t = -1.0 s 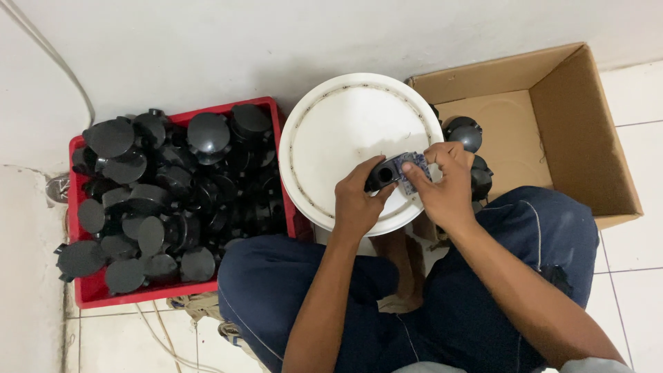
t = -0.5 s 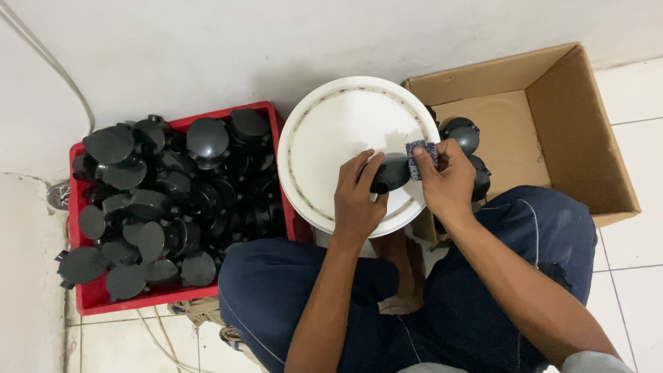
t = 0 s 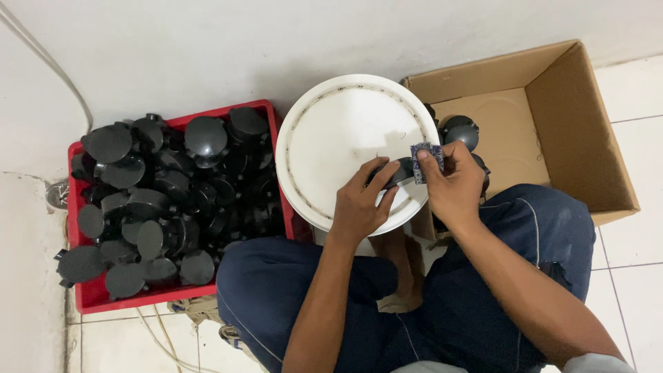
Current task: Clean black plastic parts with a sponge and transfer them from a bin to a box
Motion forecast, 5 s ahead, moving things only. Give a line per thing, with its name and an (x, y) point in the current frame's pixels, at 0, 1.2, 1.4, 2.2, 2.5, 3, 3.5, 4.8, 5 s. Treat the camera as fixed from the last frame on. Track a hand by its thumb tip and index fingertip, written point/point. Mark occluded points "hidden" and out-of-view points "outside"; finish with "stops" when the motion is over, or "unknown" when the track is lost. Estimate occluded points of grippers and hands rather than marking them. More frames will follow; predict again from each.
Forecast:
purple patterned sponge: (426, 162) (428, 165) (428, 166) (425, 172) (430, 169) (419, 172) (411, 177) (417, 171) (414, 171)
left hand: (397, 185)/(399, 163) (393, 180)/(392, 178) (393, 181)/(390, 178) (388, 180)/(380, 189) (395, 180)/(395, 168) (386, 181)/(385, 152) (389, 184)/(386, 158) (378, 197)/(391, 170) (378, 199)/(392, 169)
right hand: (426, 151)/(434, 161) (430, 154)/(434, 166) (430, 155)/(434, 164) (424, 161)/(429, 169) (431, 159)/(435, 166) (417, 160)/(428, 170) (401, 170)/(421, 179) (406, 175)/(420, 168) (398, 174)/(412, 168)

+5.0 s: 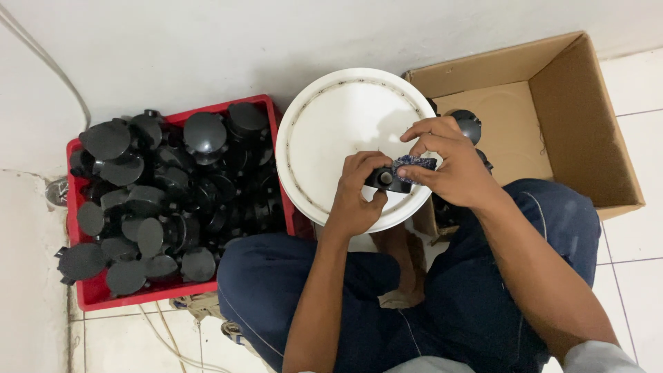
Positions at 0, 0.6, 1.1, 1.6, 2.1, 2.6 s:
purple patterned sponge: (415, 166) (418, 205) (418, 205) (417, 206) (413, 212) (418, 180)
left hand: (378, 194)/(393, 165) (375, 190)/(384, 162) (371, 189)/(379, 161) (369, 187)/(378, 159) (370, 187)/(379, 163) (362, 191)/(372, 164)
right hand: (399, 169)/(413, 163) (400, 202)/(416, 203) (405, 201)/(420, 204) (406, 201)/(420, 208) (401, 207)/(417, 215) (409, 181)/(417, 175)

